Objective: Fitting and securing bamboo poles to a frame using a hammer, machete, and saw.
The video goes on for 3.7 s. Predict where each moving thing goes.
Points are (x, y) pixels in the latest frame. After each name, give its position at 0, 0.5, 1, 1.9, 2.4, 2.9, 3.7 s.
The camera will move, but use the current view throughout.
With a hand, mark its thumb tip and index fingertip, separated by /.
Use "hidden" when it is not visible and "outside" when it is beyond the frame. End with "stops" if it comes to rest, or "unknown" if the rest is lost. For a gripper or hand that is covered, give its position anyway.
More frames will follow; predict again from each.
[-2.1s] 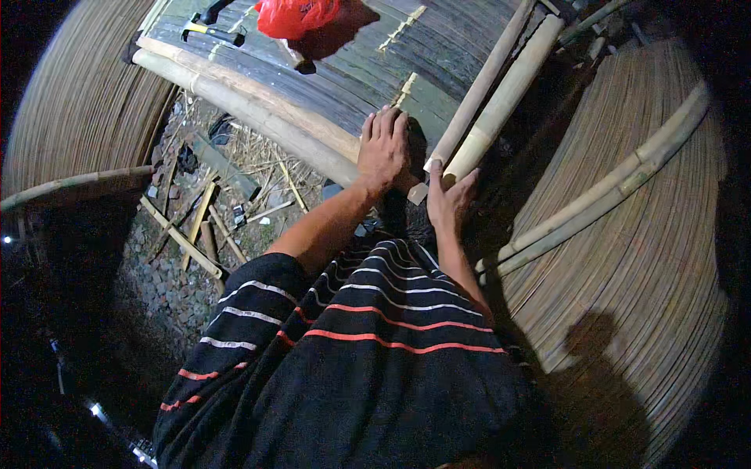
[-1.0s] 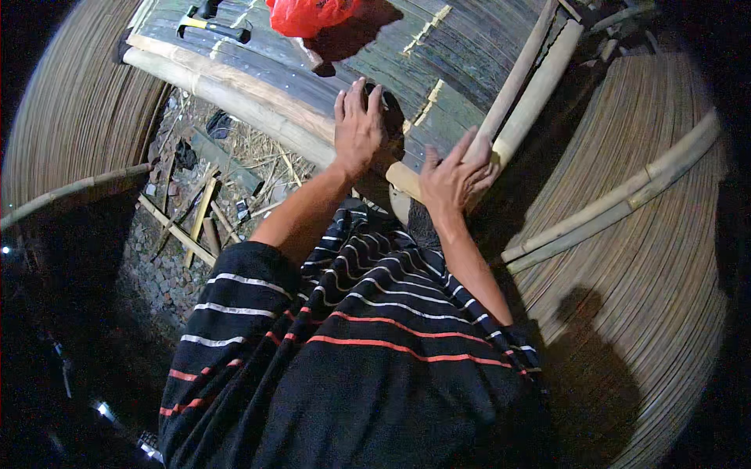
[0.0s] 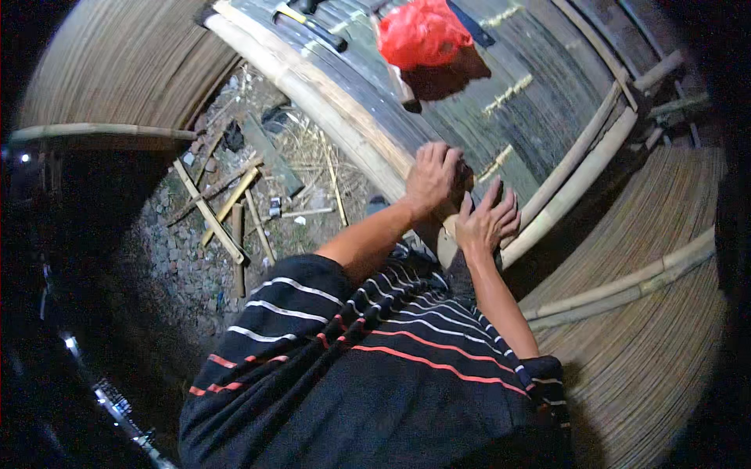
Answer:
left hand: (453, 168)/(457, 148) (465, 178)/(457, 138) (464, 178)/(458, 138) (466, 179)/(460, 140) (467, 169)/(458, 135) (462, 169)/(460, 141) (481, 168)/(479, 148)
right hand: (468, 194)/(499, 178) (470, 193)/(501, 180) (472, 194)/(497, 183) (473, 194)/(499, 182) (474, 196)/(498, 184) (471, 198)/(498, 186) (341, 64)/(359, 37)

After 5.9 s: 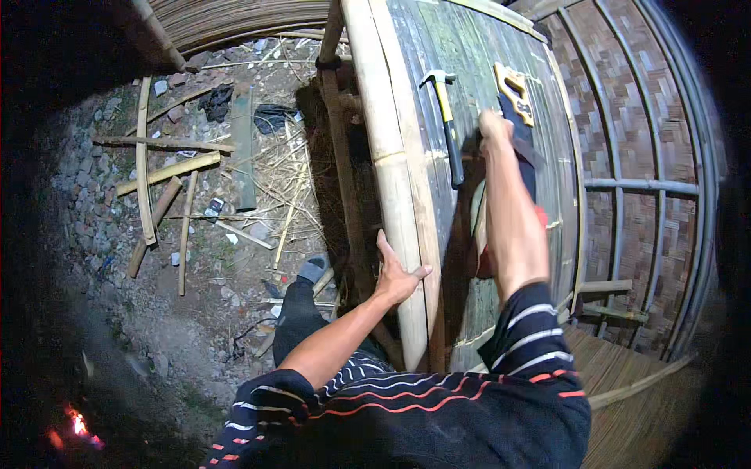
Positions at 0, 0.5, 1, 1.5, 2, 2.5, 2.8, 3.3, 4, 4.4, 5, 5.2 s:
machete with black handle: (516, 143) (441, 287) (401, 283) (451, 250) (464, 253) (441, 194) (431, 188) (430, 229) (425, 228) (441, 229) (449, 229) (461, 235)
long flat bamboo strip: (415, 164) (415, 164) (415, 164) (409, 177) (413, 180) (408, 168) (407, 166) (407, 167) (408, 167) (411, 169) (406, 198) (406, 198)
left hand: (428, 268)/(377, 231) (423, 264)/(375, 229) (386, 241)/(411, 248) (422, 264)/(379, 235) (422, 266)/(376, 236) (422, 266)/(379, 237) (423, 266)/(373, 236) (421, 267)/(375, 237) (420, 268)/(373, 237) (422, 269)/(371, 238) (411, 262)/(374, 233) (413, 261)/(374, 232)
right hand: (477, 111)/(492, 119) (438, 348)/(462, 315) (397, 326)/(421, 288) (473, 294)/(482, 255) (490, 297)/(498, 260) (455, 245)/(450, 231) (443, 232)/(446, 216) (438, 271)/(445, 251) (432, 275)/(441, 257) (442, 277)/(451, 259) (447, 280)/(469, 261) (454, 284)/(478, 270)

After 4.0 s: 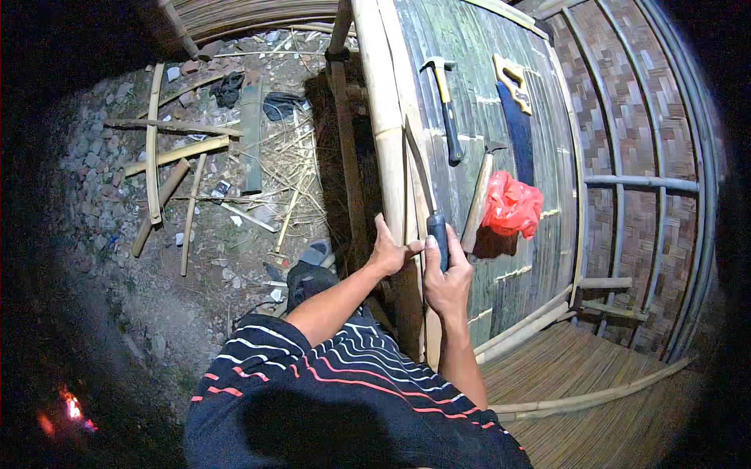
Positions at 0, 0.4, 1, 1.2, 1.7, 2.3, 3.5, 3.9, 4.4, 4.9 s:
machete with black handle: (427, 193) (443, 197) (450, 204) (461, 209) (454, 214) stops
long flat bamboo strip: (417, 147) (419, 148) (409, 176) stops
left hand: (423, 245)/(379, 214) (425, 245)/(378, 214) (415, 239)/(381, 210) (416, 238)/(380, 208) (408, 236)/(383, 206) (421, 236)/(361, 203) (461, 298)/(478, 278) (457, 297)/(473, 279) (465, 297)/(479, 280) (457, 306)/(478, 295)
right hand: (432, 240)/(443, 226) (443, 245)/(452, 231) (449, 258)/(470, 239) (455, 263)/(480, 249) (436, 292)/(470, 289) (438, 295)/(472, 292) (448, 324)/(473, 323) (442, 337)/(465, 334) (443, 333)/(467, 332) (468, 360)/(477, 358)

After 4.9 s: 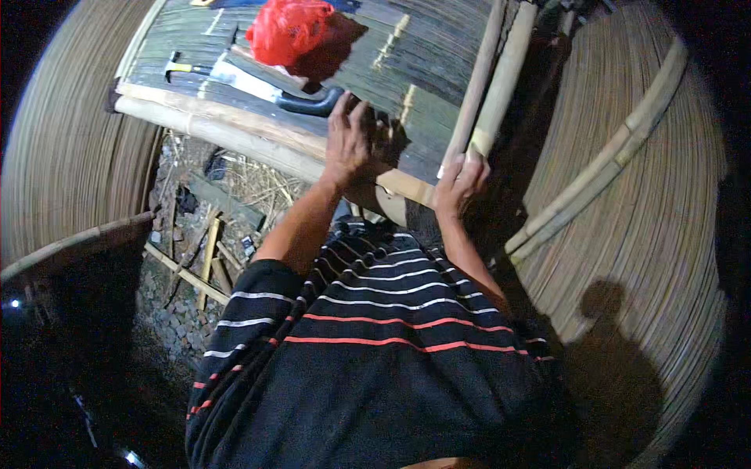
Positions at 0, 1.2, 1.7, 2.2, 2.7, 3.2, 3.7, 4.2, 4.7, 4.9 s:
wooden-handled hammer: (264, 64) (264, 64) (264, 64) (264, 64) (264, 64) (260, 59) (342, 89) (511, 231) (503, 256) (502, 265)
left hand: (375, 128)/(367, 101) (400, 195)/(403, 173) (392, 185)/(405, 163) (421, 187)/(417, 152) (423, 194)/(425, 170) (427, 198)/(433, 181) (425, 189)/(412, 156) (495, 212)/(516, 221) (484, 233)/(510, 236) (479, 250)/(479, 258)
right hand: (456, 157)/(470, 145) (457, 134)/(486, 131) (451, 141)/(473, 138) (439, 129)/(461, 122) (308, 122)/(306, 102) (275, 76)/(282, 59) (381, 127)/(387, 87) (542, 298)/(552, 238) (518, 252)/(524, 241) (529, 251)/(524, 245)

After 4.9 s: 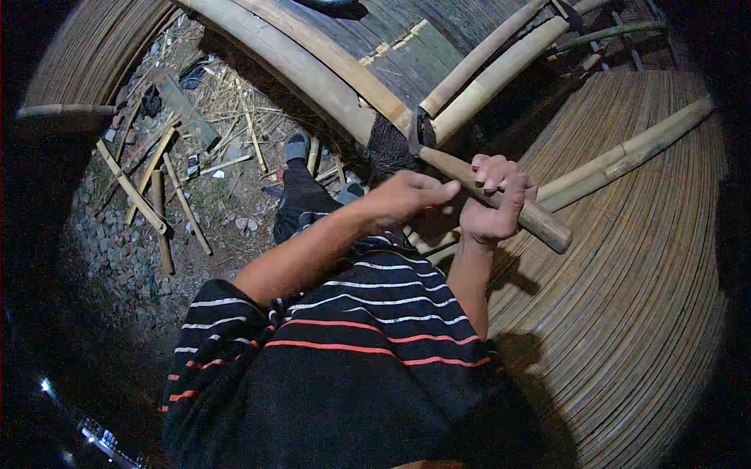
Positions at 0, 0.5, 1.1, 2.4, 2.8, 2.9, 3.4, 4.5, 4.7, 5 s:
wooden-handled hammer: (483, 188) (490, 181) (488, 171) (496, 115) (494, 135) (496, 138) (494, 148) (499, 160) (505, 152) (489, 82)
left hand: (448, 187)/(443, 202) (394, 112)/(311, 109) (404, 114)/(307, 99) (398, 107)/(300, 97) stops
right hand: (519, 181)/(510, 179) (481, 170)/(486, 158) (458, 136)/(461, 143) (461, 83)/(463, 103) (459, 98)/(461, 117) (461, 97)/(464, 115) (464, 110)/(462, 126) (467, 124)/(467, 141) (471, 115)/(472, 135) (457, 78)/(453, 95)

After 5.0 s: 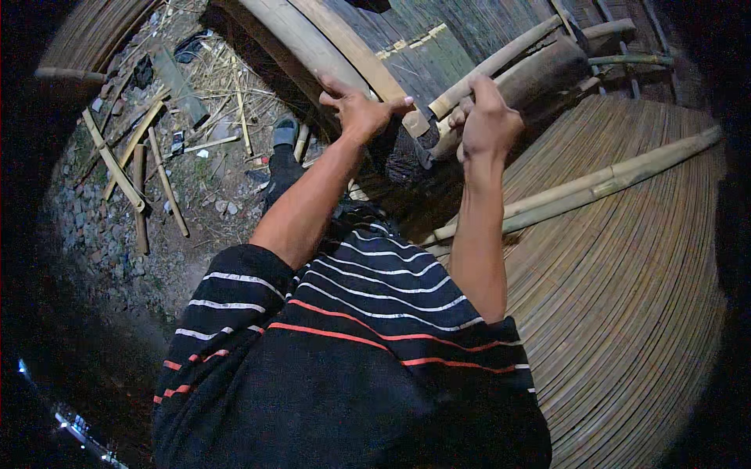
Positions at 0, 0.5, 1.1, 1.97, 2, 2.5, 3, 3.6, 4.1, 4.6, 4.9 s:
wooden-handled hammer: (505, 96) (513, 116) (510, 120) (527, 122) (539, 126) (442, 48) outside outside stops
shorter narrow bamboo strip: (493, 62) (493, 62) (493, 62) (493, 62) (493, 62) (493, 62) (493, 62) (505, 47) (514, 61) (483, 60) (490, 54)
left hand: (411, 103)/(315, 81) (407, 102)/(313, 77) (410, 103)/(314, 79) (406, 105)/(322, 81) (409, 105)/(323, 81) (312, 126)/(270, 111) (220, 117)/(214, 119) (380, 93)/(402, 91) (380, 88)/(401, 86) (383, 82)/(402, 80) (394, 106)/(402, 76)
right hand: (476, 87)/(471, 103) (491, 89)/(484, 112) (488, 94)/(483, 106) (508, 87)/(500, 92) (525, 92)/(516, 91) (444, 40)/(424, 19) outside (463, 81)/(491, 98) (462, 98)/(485, 112) (427, 98)/(445, 124) (444, 88)/(465, 112)

